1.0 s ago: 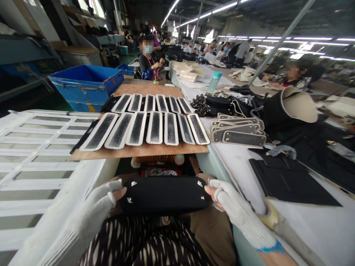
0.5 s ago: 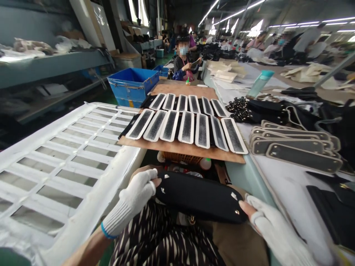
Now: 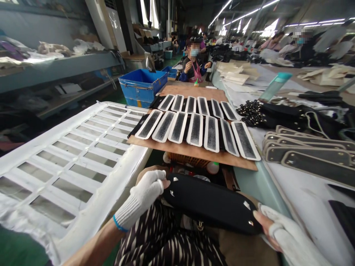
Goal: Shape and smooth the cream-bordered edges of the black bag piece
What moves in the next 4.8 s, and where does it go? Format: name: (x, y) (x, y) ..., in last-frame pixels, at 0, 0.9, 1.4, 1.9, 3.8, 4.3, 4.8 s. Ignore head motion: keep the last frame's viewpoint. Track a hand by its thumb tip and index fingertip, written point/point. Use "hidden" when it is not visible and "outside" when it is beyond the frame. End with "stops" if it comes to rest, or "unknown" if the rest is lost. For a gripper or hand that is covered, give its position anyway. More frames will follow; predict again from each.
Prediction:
black bag with studded base: (211, 205) (208, 201) (205, 194) (208, 202) (195, 198) (196, 197) (197, 195)
left hand: (169, 183)/(167, 182) (167, 183)/(162, 188) (167, 182)/(163, 188) (163, 182)/(160, 182) (218, 209)/(236, 216) (220, 209)/(240, 217) (224, 212)/(245, 223)

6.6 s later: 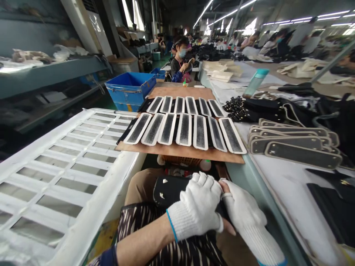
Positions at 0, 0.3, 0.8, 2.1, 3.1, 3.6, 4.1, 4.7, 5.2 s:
black bag with studded base: (191, 196) (193, 200) (196, 200) (198, 202) (196, 195) stops
left hand: (234, 238)/(216, 189) (166, 180)/(163, 182) (166, 185)/(157, 199) (157, 189)/(151, 195) (162, 187)/(160, 182) (161, 186)/(160, 181) (162, 184)/(161, 179) (162, 182)/(163, 178) (161, 174)/(165, 175)
right hand: (224, 183)/(218, 184) (222, 183)/(219, 184) (222, 183)/(219, 185) (168, 200)/(170, 179) (168, 194)/(164, 176) (172, 178)/(172, 176) (172, 177)/(171, 177) (175, 187)/(170, 178) (171, 201)/(170, 178)

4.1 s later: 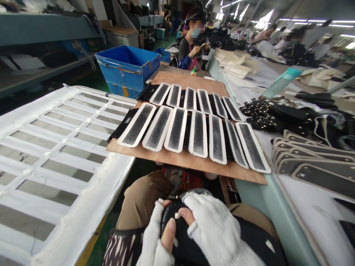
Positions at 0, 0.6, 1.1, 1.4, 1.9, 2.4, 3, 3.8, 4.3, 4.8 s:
black bag with studded base: (222, 235) (221, 241) (222, 242) (223, 241) (221, 253) (214, 238) (212, 236) (206, 239) (211, 242) (209, 240)
left hand: (171, 215)/(167, 202) (174, 215)/(171, 202) (175, 206)/(176, 201) (174, 207)/(176, 200) (175, 215)/(179, 207) unknown
right hand: (185, 204)/(184, 204) (188, 219)/(181, 205) (183, 240)/(182, 205) (183, 243)/(181, 205) outside/(182, 203) outside/(210, 214) (220, 258)/(217, 215) outside/(242, 224) (301, 258)/(299, 259) outside/(275, 258)

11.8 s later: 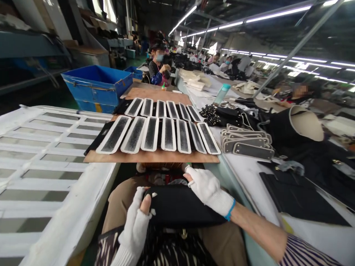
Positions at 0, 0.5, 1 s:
right hand: (186, 174)/(189, 178) (186, 175)/(191, 175) (203, 177)/(202, 182)

